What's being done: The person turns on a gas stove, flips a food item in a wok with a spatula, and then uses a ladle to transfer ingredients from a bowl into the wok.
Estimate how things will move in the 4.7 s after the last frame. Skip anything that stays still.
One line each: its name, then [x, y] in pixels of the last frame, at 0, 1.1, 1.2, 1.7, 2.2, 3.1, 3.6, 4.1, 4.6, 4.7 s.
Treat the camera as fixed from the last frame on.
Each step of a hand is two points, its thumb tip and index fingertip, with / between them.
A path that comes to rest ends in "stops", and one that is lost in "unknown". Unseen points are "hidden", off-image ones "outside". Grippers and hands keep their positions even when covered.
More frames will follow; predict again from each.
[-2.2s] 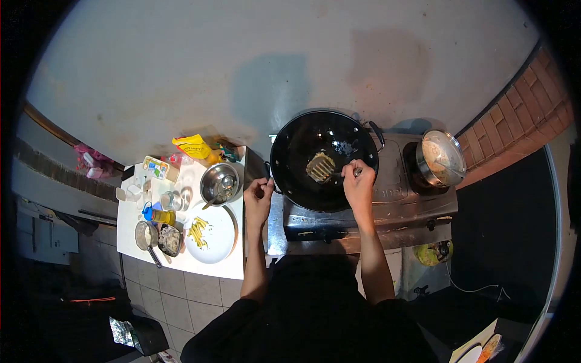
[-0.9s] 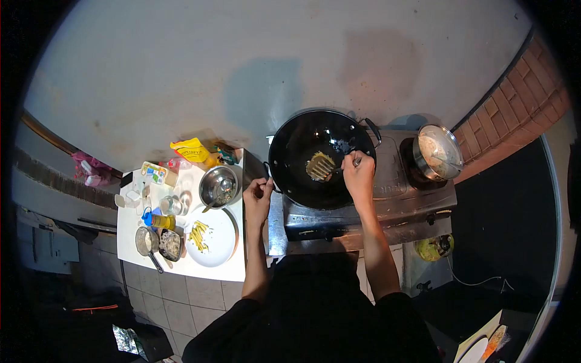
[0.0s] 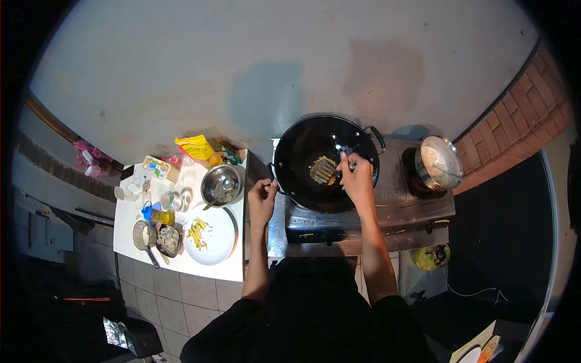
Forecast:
slotted metal spatula: [335, 172] [342, 170] [342, 170] [340, 166] [338, 173] [335, 186] [336, 190] [337, 193] [348, 177] [349, 169]
right hand: [342, 154]/[344, 165] [342, 165]/[350, 166] [343, 164]/[351, 165] [345, 164]/[348, 165] [343, 172]/[346, 173] [355, 188]/[349, 190] [357, 194]/[352, 197] [363, 190]/[357, 198] [368, 179]/[362, 182] [365, 173]/[361, 175]

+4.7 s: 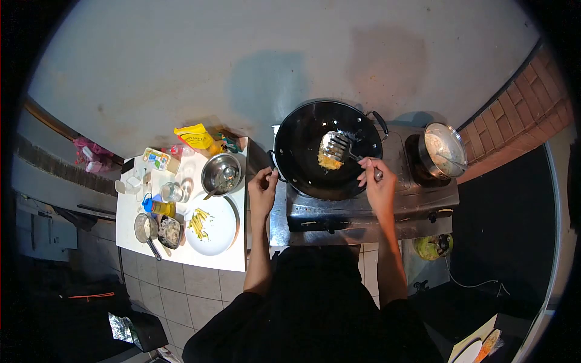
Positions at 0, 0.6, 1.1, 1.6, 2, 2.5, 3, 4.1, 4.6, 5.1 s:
slotted metal spatula: [351, 155] [335, 147] [329, 147] [320, 146] [317, 146] [333, 147] [324, 152] [347, 161] [346, 175] [350, 160]
right hand: [368, 159]/[363, 162] [344, 148]/[343, 149] [335, 144]/[337, 146] [338, 133]/[335, 144] [341, 129]/[336, 140] [353, 134]/[348, 144] [340, 138]/[337, 149] [377, 147]/[370, 158] [368, 158]/[364, 171] [375, 144]/[370, 157]

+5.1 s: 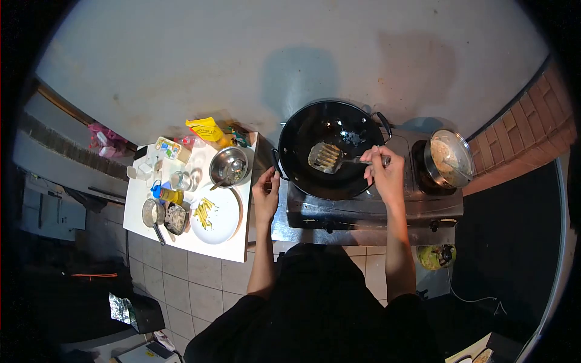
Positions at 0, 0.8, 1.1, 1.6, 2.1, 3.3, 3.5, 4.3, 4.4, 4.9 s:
slotted metal spatula: [347, 161] [319, 141] [313, 143] [269, 132] [301, 160] [283, 160] [263, 149] [267, 149] [263, 148] [222, 171]
left hand: [278, 173]/[276, 167] [273, 191]/[266, 183] [280, 183]/[269, 174] [224, 200]/[226, 193] [233, 192]/[240, 186] [210, 194]/[216, 190] [207, 193]/[213, 189] [201, 196]/[208, 193] [201, 196]/[207, 193] [207, 192]/[206, 187]
right hand: [373, 146]/[367, 159] [337, 126]/[333, 136] [334, 127]/[329, 137] [302, 121]/[297, 127] [328, 160]/[322, 166] [302, 157]/[297, 165] [288, 150]/[285, 157] [281, 153]/[280, 157] [278, 153]/[276, 155] [235, 173]/[234, 172]

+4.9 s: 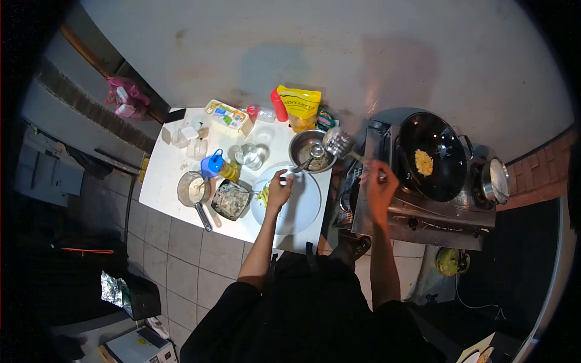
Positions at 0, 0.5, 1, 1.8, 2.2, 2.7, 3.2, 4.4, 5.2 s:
slotted metal spatula: [354, 155] [335, 160] [335, 175] [328, 177] [331, 178] [334, 177] [338, 178] [334, 173] [336, 169]
metal spoon: [308, 161] [308, 162] [310, 168] [307, 159] [308, 161] [314, 162] [310, 160] [304, 154] [306, 148]
left hand: [293, 175]/[288, 168] [301, 165]/[299, 164] [305, 167]/[308, 167] [296, 164]/[299, 168] [305, 156]/[304, 166] [307, 160]/[311, 162] [300, 161]/[303, 162] [297, 163]/[292, 166] [299, 156]/[295, 163]
right hand: [375, 161]/[370, 160] [339, 175]/[340, 164] [350, 194]/[351, 185] [339, 195]/[343, 193] [337, 195]/[342, 193] [343, 195]/[346, 193] [343, 192]/[346, 194] [335, 185]/[336, 190] [335, 179]/[335, 185]

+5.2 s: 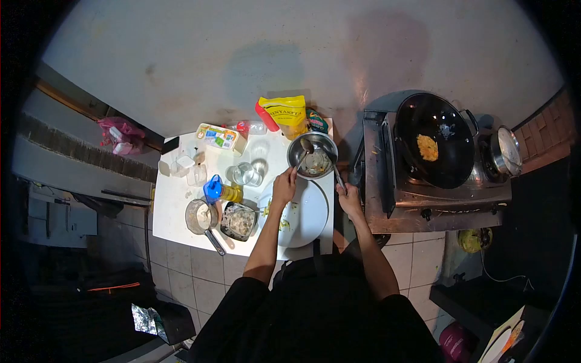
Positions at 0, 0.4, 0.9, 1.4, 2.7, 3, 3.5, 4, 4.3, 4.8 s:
metal spoon: [302, 155] [300, 154] [297, 159] [298, 159] [300, 141] [303, 153] stops
right hand: [338, 182]/[339, 188] [340, 183]/[342, 189] [342, 177]/[341, 187] [338, 183]/[340, 193] [339, 185]/[340, 198] [341, 184]/[341, 199] [339, 186]/[339, 200] [343, 185]/[342, 200] [343, 186]/[343, 201] [344, 190]/[343, 206]

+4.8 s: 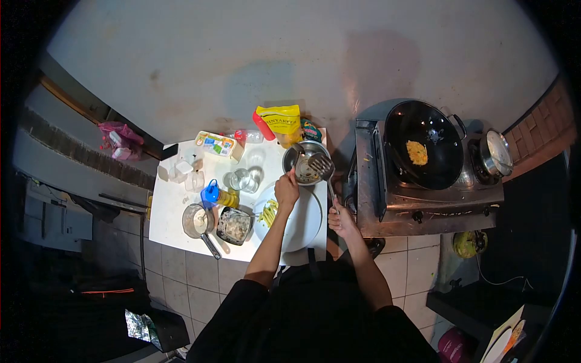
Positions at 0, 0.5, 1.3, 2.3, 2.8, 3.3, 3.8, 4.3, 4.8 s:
metal spoon: [297, 157] [296, 160] [298, 165] [297, 158] [300, 160] [301, 165] [300, 170] [303, 168] [297, 172]
left hand: [294, 166]/[293, 177] [293, 166]/[291, 176] [295, 174]/[295, 183] [294, 169]/[295, 178] [297, 169]/[299, 180] [298, 175]/[301, 189] [298, 179]/[300, 192] [302, 177]/[306, 190] [296, 179]/[301, 196]
right hand: [336, 194]/[336, 210] [340, 192]/[338, 207] [342, 189]/[340, 205] [329, 194]/[329, 211] [330, 197]/[328, 213] [337, 201]/[333, 216] stops

